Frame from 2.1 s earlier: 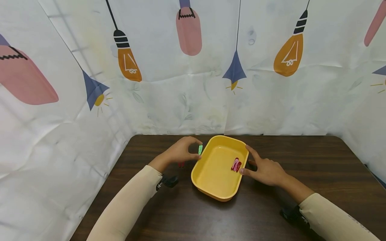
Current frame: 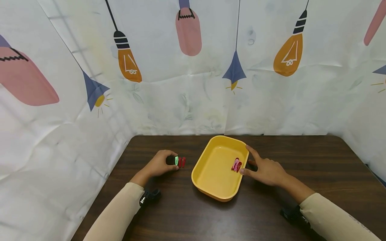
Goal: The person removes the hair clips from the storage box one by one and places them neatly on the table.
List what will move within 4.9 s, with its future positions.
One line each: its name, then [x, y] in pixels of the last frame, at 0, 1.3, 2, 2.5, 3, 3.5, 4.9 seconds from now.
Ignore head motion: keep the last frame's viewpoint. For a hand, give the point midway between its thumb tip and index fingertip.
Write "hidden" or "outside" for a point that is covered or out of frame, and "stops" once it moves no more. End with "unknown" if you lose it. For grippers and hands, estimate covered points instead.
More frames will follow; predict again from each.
left hand: [171, 163] [172, 162] [184, 154] [193, 151] [201, 151] [210, 148] [230, 159]

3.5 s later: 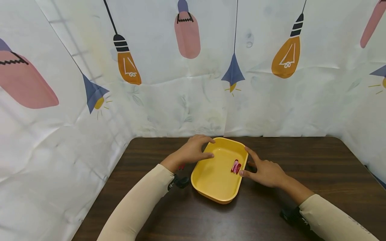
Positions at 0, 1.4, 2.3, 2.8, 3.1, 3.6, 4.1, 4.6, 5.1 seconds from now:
red hair clip: hidden hidden hidden hidden hidden hidden [236, 163] [231, 158] [226, 153]
left hand: [209, 150] [230, 161] [235, 171] [235, 172] [235, 173] [236, 170] [234, 168] [228, 162] [222, 156]

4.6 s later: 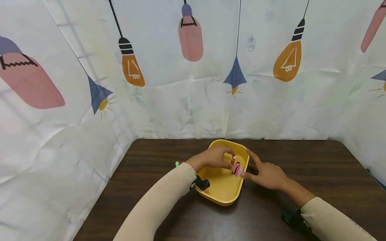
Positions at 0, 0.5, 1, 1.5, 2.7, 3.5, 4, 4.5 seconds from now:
red hair clip: [233, 159] [227, 155] [220, 152] [211, 151] [192, 156] [181, 160] [175, 163] [174, 166]
left hand: [229, 163] [223, 158] [216, 154] [207, 153] [187, 157] [175, 162] [170, 165] [168, 168]

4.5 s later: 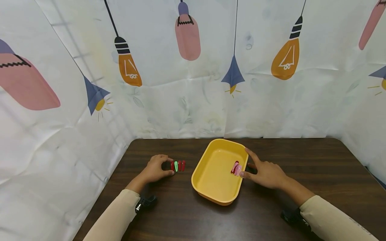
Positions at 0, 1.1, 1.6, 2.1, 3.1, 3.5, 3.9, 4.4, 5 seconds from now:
left hand: [167, 168] [171, 162] [184, 157] [192, 152] [208, 149] [215, 149] [223, 152] [229, 156] [234, 165]

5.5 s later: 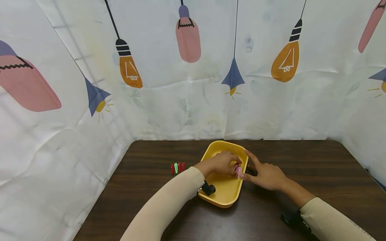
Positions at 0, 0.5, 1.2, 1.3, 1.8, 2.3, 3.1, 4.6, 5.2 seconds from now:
pink hair clip: hidden hidden hidden hidden [239, 171] [237, 168] [226, 160] [199, 157] [190, 158]
left hand: [235, 172] [235, 174] [235, 176] [236, 176] [236, 175] [233, 171] [222, 163] [193, 159] [184, 160]

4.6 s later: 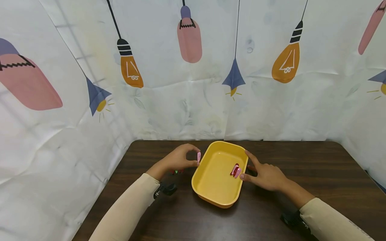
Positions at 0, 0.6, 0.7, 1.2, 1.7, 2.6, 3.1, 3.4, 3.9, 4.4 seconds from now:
pink hair clip: [199, 157] [190, 158] [188, 158] [183, 161] [178, 164] [170, 168] [169, 169] [169, 170] [169, 170] hidden
left hand: [193, 159] [184, 160] [183, 161] [177, 163] [172, 166] [164, 170] [163, 171] [163, 170] [165, 163] [179, 159]

